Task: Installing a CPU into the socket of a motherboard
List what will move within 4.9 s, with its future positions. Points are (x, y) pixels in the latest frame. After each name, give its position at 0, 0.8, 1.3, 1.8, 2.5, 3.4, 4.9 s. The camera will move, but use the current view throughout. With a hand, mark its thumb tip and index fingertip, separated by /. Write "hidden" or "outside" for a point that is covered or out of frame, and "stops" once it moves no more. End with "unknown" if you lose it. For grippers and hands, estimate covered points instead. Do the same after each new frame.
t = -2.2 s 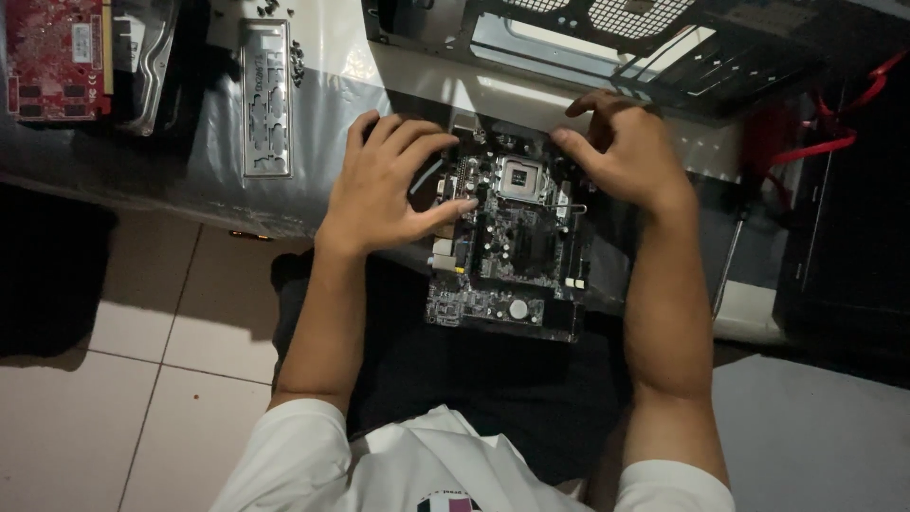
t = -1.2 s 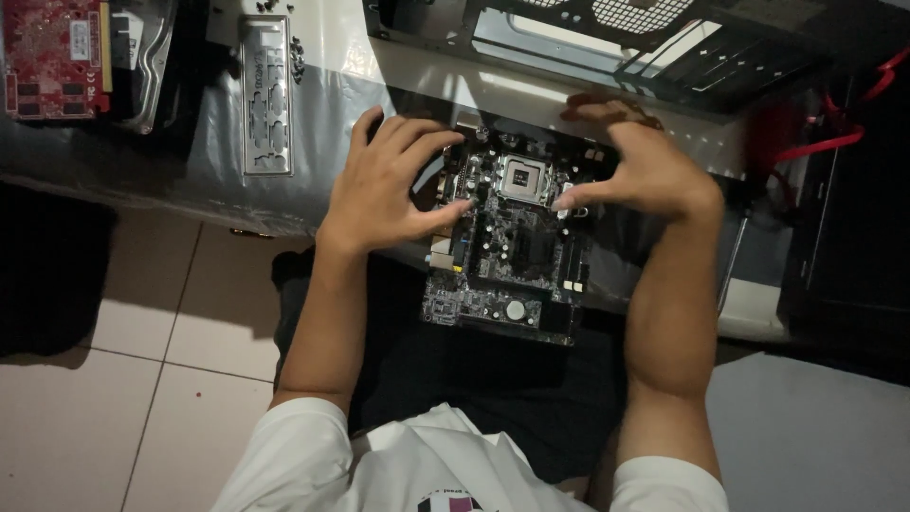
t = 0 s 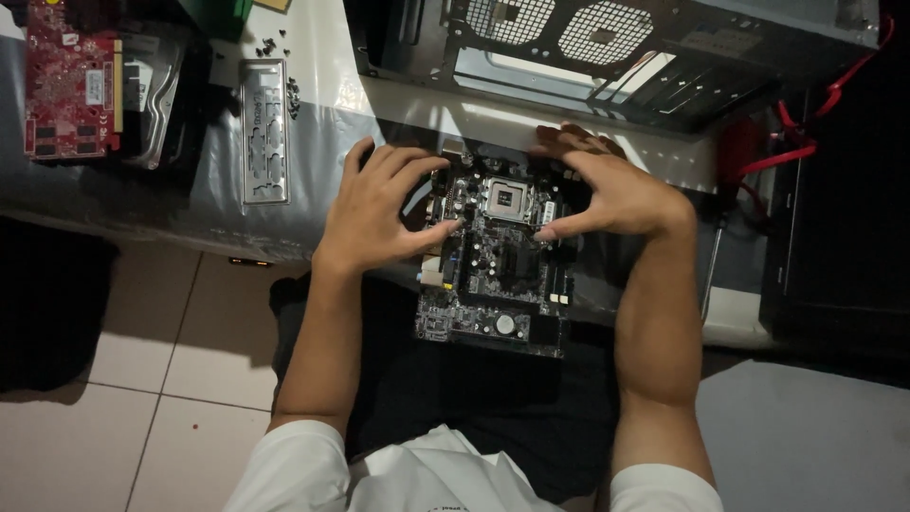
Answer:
right hand: (541, 242)/(561, 182) (538, 182)/(539, 143) (538, 181)/(537, 177) (539, 185)/(538, 184) (542, 186)/(540, 196) (539, 191)/(536, 175) (539, 182)/(525, 198)

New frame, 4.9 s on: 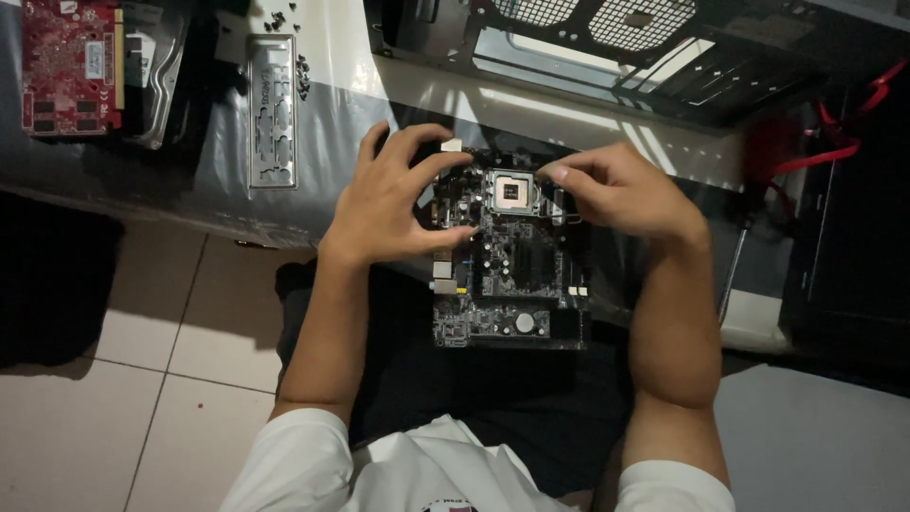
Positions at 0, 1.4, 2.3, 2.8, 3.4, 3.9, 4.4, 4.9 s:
left hand: (473, 234)/(468, 158) (474, 235)/(467, 161) (474, 231)/(468, 161) (475, 230)/(468, 162) (473, 226)/(465, 159) (478, 235)/(486, 190) (481, 230)/(481, 193) (480, 230)/(480, 196)
right hand: (556, 173)/(540, 189) (538, 179)/(528, 181) (546, 191)/(543, 171) (549, 186)/(550, 174) (654, 475)/(613, 477) (608, 100)/(616, 123) (580, 108)/(587, 126) (539, 160)/(548, 174)

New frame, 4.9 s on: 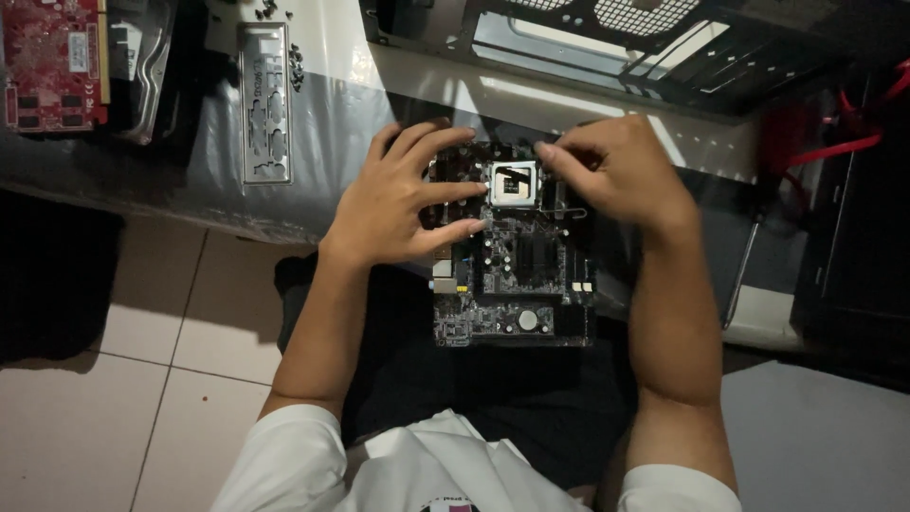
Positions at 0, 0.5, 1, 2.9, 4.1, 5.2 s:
black motherboard: (513, 242) (512, 242) (514, 241) (517, 251) (511, 238) (558, 234)
left hand: (481, 225)/(481, 190) (475, 219)/(479, 173) (454, 173)/(441, 138) (462, 188)/(454, 138) (443, 172)/(435, 134) (407, 186)/(441, 159)
right hand: (542, 153)/(552, 167) (535, 162)/(540, 166) (538, 163)/(539, 171) (557, 146)/(541, 97) (515, 195)/(486, 115) (586, 225)/(592, 152)

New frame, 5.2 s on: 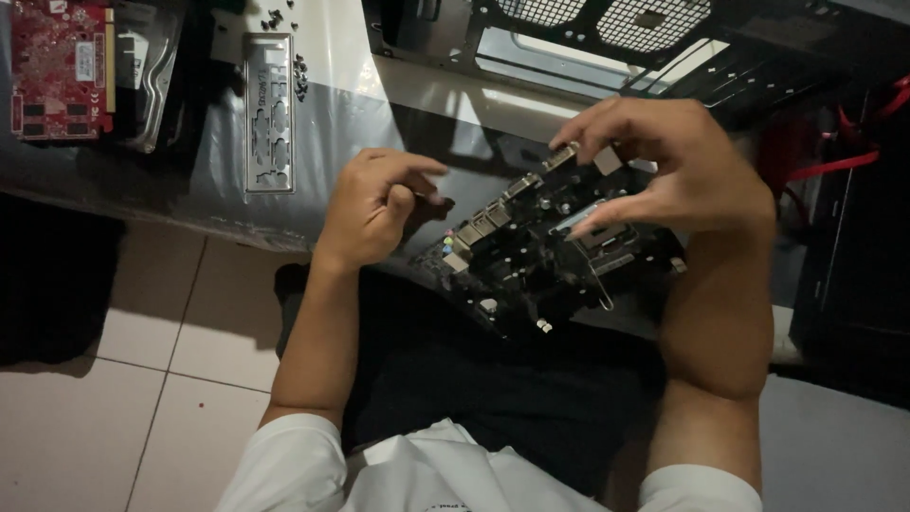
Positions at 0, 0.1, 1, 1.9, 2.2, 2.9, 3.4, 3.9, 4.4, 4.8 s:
black motherboard: (557, 245) (558, 245) (481, 177) (478, 191) stops
left hand: (410, 197)/(444, 173) (404, 199)/(448, 198) (378, 161)/(371, 93) (406, 171)/(403, 124) (415, 180)/(412, 132) (420, 184)/(418, 135) stops
right hand: (585, 236)/(588, 166) (590, 239)/(592, 167) (570, 136)/(591, 103) (559, 156)/(582, 129) (558, 150)/(577, 130) (523, 212)/(544, 104) (524, 216)/(545, 90) (524, 187)/(554, 100) (533, 183)/(561, 103) (534, 197)/(554, 97)

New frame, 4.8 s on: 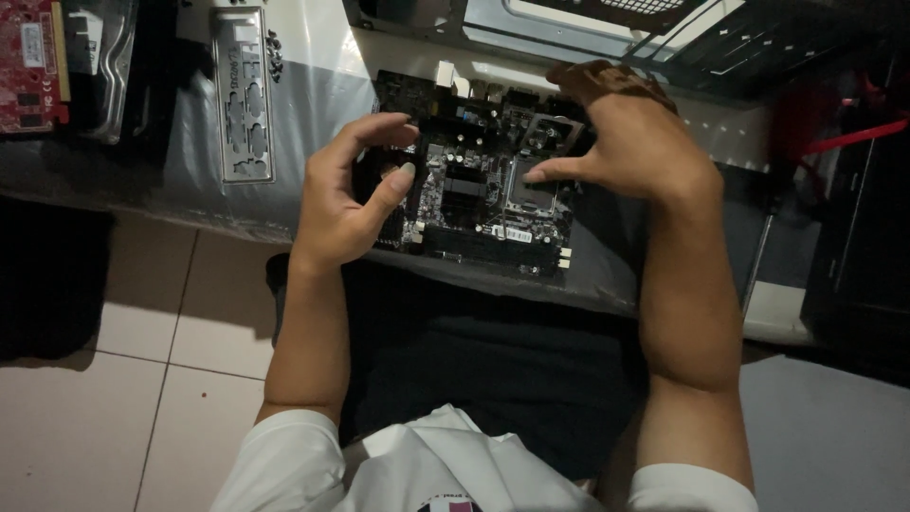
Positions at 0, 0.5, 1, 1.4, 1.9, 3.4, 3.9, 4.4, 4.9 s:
square silver CPU chip: hidden hidden hidden hidden hidden outside outside (550, 60) (554, 76)
left hand: (409, 176)/(405, 119) (409, 175)/(404, 119) (410, 175)/(403, 119) (409, 176)/(402, 119) (408, 175)/(401, 119) outside outside (553, 41)/(549, 41) (551, 55)/(562, 49)
right hand: (532, 182)/(552, 73) (538, 170)/(572, 84) (571, 166)/(610, 101) (574, 162)/(595, 93) (566, 129)/(570, 105) (575, 62)/(571, 91) (575, 62)/(578, 74) (596, 76)/(586, 75) (590, 45)/(579, 40)

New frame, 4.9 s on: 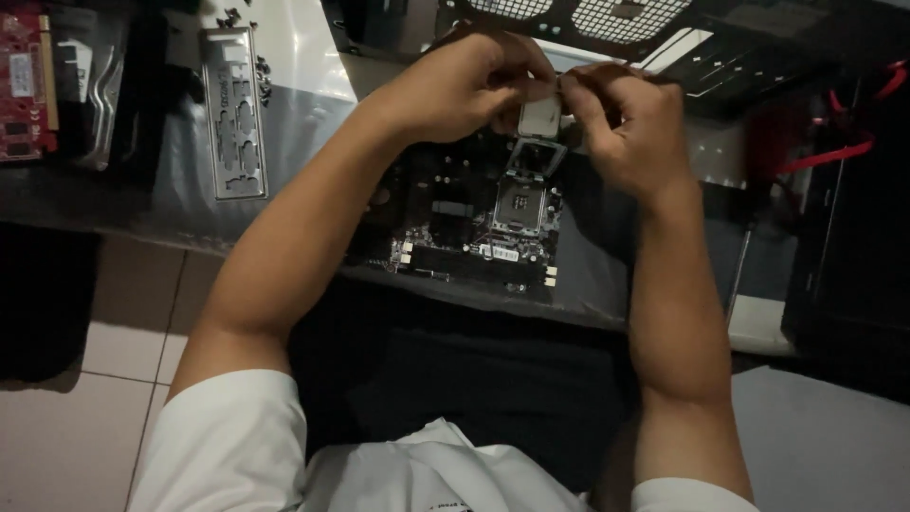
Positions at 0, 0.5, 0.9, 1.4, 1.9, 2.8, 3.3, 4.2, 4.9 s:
square silver CPU chip: (540, 115) (545, 117) (540, 106) (542, 113) (543, 115) (560, 140) (576, 134) (578, 134) (564, 148)
left hand: (537, 96)/(548, 91) (530, 88)/(538, 94) (529, 73)/(529, 87) (530, 83)/(531, 90) (527, 87)/(532, 88) (525, 143)/(511, 102) (487, 159)/(493, 112) (516, 163)/(506, 106) (520, 143)/(510, 99)
right hand: (573, 87)/(563, 82) (570, 107)/(564, 110) (536, 138)/(552, 84) (537, 142)/(552, 94) (535, 143)/(554, 95) (558, 172)/(567, 124) (569, 167)/(584, 123) (572, 164)/(585, 124) (567, 178)/(573, 132)

